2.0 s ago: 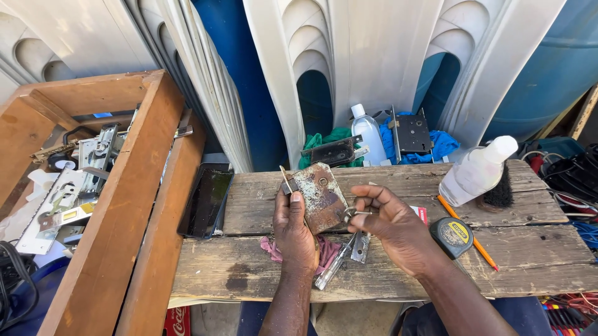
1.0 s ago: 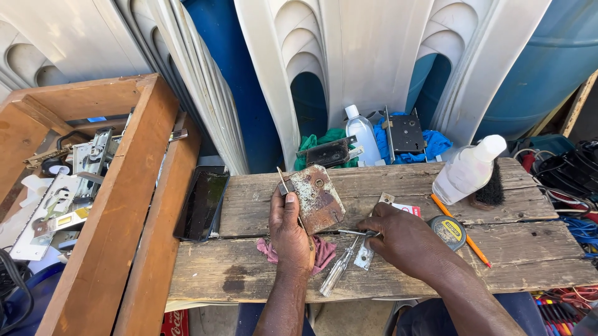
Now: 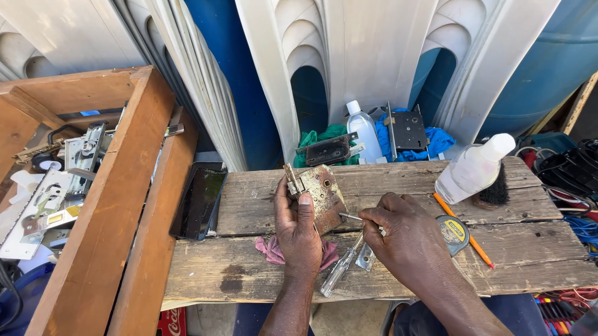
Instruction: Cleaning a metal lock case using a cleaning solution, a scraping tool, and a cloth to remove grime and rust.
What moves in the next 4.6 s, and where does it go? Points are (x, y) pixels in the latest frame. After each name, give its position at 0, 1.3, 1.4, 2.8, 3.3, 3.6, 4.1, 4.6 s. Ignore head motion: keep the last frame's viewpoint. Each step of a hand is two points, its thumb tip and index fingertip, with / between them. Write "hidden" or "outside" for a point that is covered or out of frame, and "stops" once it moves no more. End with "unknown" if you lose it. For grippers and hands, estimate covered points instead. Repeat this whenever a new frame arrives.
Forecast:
rusty metal lock case: (320, 198) (314, 197) (318, 199) (388, 166) (388, 167) (384, 169) (361, 185) (349, 190)
keys on a ring: (364, 222) (334, 219) (344, 223) (412, 194) (412, 195) (407, 197) (391, 211) (377, 219)
silver lock faceplate strip: (368, 254) (368, 254) (368, 254) (361, 197) (361, 197) (361, 195) (346, 186) (342, 187)
left hand: (305, 198)/(288, 176) (291, 197)/(281, 179) (299, 195)/(289, 175) (367, 238)/(349, 222) (365, 224)/(344, 215) (346, 208)/(343, 220) (325, 201)/(325, 179) (321, 199)/(314, 181)
right hand: (367, 221)/(362, 213) (364, 199)/(352, 191) (355, 206)/(347, 193) (426, 190)/(409, 168) (409, 190)/(406, 172) (410, 183)/(406, 169) (385, 193)/(376, 182) (372, 199)/(364, 179)

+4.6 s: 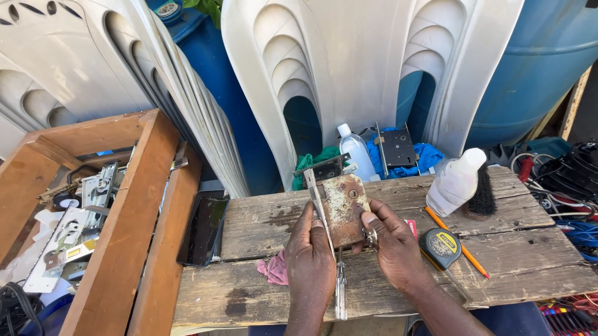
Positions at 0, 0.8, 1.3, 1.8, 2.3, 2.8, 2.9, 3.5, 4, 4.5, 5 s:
rusty metal lock case: (343, 210) (322, 221) (256, 221) (93, 181) (44, 171) (108, 202) (115, 206) (66, 183) (85, 181) stops
keys on a ring: (372, 236) (350, 254) (255, 240) (87, 214) hidden hidden hidden hidden hidden hidden hidden
silver lock faceplate strip: (319, 211) (283, 210) (193, 196) outside outside (74, 192) (84, 196) (34, 171) (62, 179) stops
black metal lock case: (323, 169) (323, 169) (323, 169) (323, 169) (323, 169) (323, 169) (323, 169) (323, 169) (323, 169) (331, 169) (343, 168)
left hand: (315, 220)/(310, 203) (294, 220)/(289, 205) (206, 221)/(206, 208) outside/(30, 155) outside/(9, 167) (74, 204)/(76, 195) (85, 210)/(82, 203) (57, 187)/(63, 184) (256, 129)/(269, 132) (243, 195)/(255, 197) (231, 206)/(246, 212)
right hand: (366, 217)/(358, 198) (347, 230)/(340, 214) (268, 201)/(267, 190) (103, 187)/(138, 176) outside/(49, 132) (96, 156)/(140, 134) (127, 153)/(162, 132) (288, 182)/(289, 178) (369, 182)/(365, 182) (344, 169)/(350, 178) (363, 178)/(361, 181)

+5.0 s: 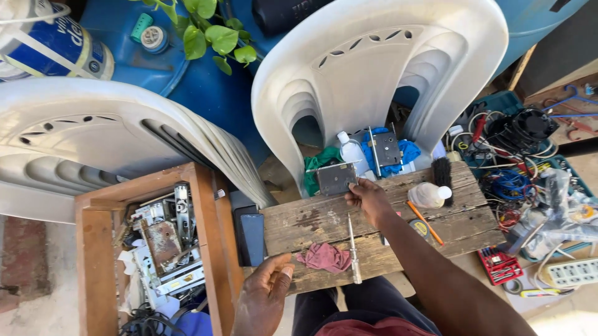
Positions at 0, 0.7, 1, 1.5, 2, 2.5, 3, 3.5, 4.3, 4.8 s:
black metal lock case: (336, 178) (356, 246) (367, 270) (353, 264) (347, 261) (338, 259) (330, 255) (327, 250) (337, 249) (338, 253)
small white sticker: hidden hidden hidden (345, 270) (337, 266) (329, 263) (324, 261) (327, 251) (334, 249) (337, 257)
left hand: (290, 267)/(291, 255) (353, 273)/(354, 253) (368, 273)/(357, 240) (383, 286)/(342, 245) (364, 283)/(319, 240) (362, 278)/(308, 238) (358, 269)/(297, 239) (356, 267)/(297, 236) (332, 259)/(314, 231) (338, 261)/(339, 257)
right hand: (352, 185)/(350, 186) (374, 246)/(363, 234) (367, 248)/(351, 238) (364, 262)/(338, 237) (367, 266)/(338, 234) (365, 261)/(338, 243) (358, 254)/(343, 247) (354, 237)/(331, 226) (350, 242)/(337, 224) (350, 246)/(336, 232)

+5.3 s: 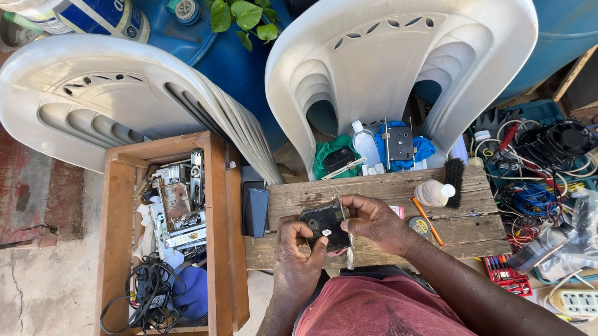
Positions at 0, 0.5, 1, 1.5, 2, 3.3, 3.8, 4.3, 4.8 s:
black metal lock case: (326, 227) (323, 225) (327, 224) (324, 227) (320, 229) (326, 214) (319, 226) (317, 222) (317, 218)
small white sticker: (326, 232) (324, 223) (329, 221) (325, 225) (320, 228) (331, 214) (320, 226) (321, 234) (335, 224)
left hand: (321, 240)/(309, 236) (314, 227)/(298, 208) (318, 225)/(303, 205) (313, 227)/(300, 207) (302, 225)/(297, 204) (330, 236)/(314, 206) (313, 239)/(306, 210) (311, 236)/(298, 207) (310, 233)/(302, 203)
right hand: (342, 226)/(330, 206) (325, 227)/(320, 192) (335, 211)/(327, 191) (336, 215)/(327, 194) (330, 222)/(322, 193) (336, 213)/(330, 184) (330, 228)/(320, 218) (326, 232)/(326, 233) (342, 225)/(346, 226)

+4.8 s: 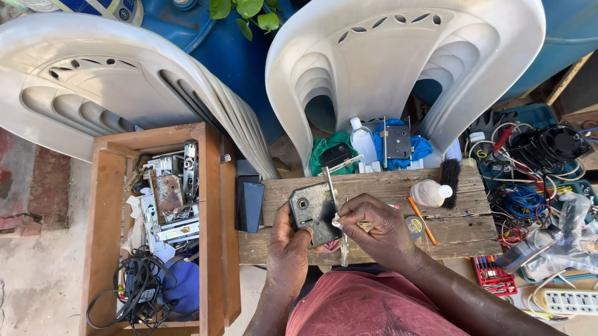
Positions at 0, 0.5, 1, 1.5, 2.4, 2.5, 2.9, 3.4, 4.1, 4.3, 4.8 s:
black metal lock case: (315, 215) (313, 215) (308, 217) (305, 228) (312, 215) (311, 218) (305, 220) (321, 228) (295, 240) (288, 240) (298, 241)
clear bottle with white cap: (429, 193) (429, 193) (429, 193) (429, 193) (377, 228) (372, 229) (347, 240) (356, 208) (346, 219) (355, 217) (355, 219)
small white sticker: (336, 222) (341, 223) (353, 201) (360, 201) hidden hidden hidden hidden hidden hidden hidden
left hand: (308, 229)/(299, 198) (305, 230)/(296, 199) (298, 231)/(296, 203) (290, 213)/(292, 202) (292, 219)/(291, 210) (290, 220)/(290, 210) (294, 215)/(289, 195) (309, 222)/(311, 205) (266, 236)/(313, 211) (252, 235)/(307, 212) (273, 233)/(312, 205)
right hand: (341, 223)/(345, 224) (344, 222)/(350, 226) (353, 211)/(349, 199) (422, 206)/(451, 198) (373, 234)/(364, 213) (368, 236)/(346, 214) (346, 254)/(326, 237) (351, 213)/(346, 194) (344, 214)/(332, 203) (352, 216)/(340, 198) (350, 220)/(339, 202)

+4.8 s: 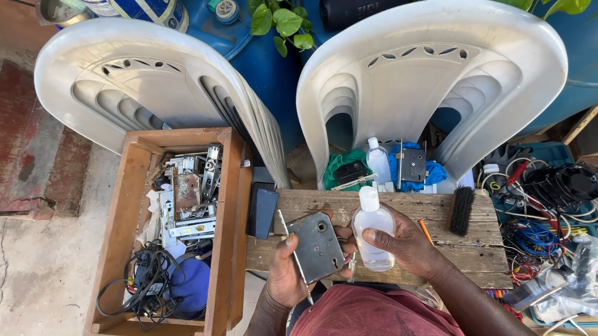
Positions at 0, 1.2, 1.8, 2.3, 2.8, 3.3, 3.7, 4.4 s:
black metal lock case: (316, 246) (317, 245) (315, 241) (328, 246) (346, 244) (347, 241) stops
clear bottle with white cap: (374, 231) (379, 232) (377, 236) (374, 243) (372, 221) (372, 212) (377, 211) (379, 212)
left hand: (294, 236)/(331, 214) (283, 226)/(333, 220) (289, 225)/(332, 231) (291, 224)/(351, 226) (307, 218)/(374, 229) (307, 212)/(377, 210) (312, 210)/(380, 208) (312, 211)/(381, 210)
right hand: (367, 232)/(355, 214) (373, 235)/(362, 213) (369, 242)/(366, 217) (366, 247)/(361, 222) (372, 236)/(373, 210) (373, 225)/(376, 207) (380, 224)/(376, 204) (383, 224)/(376, 201)

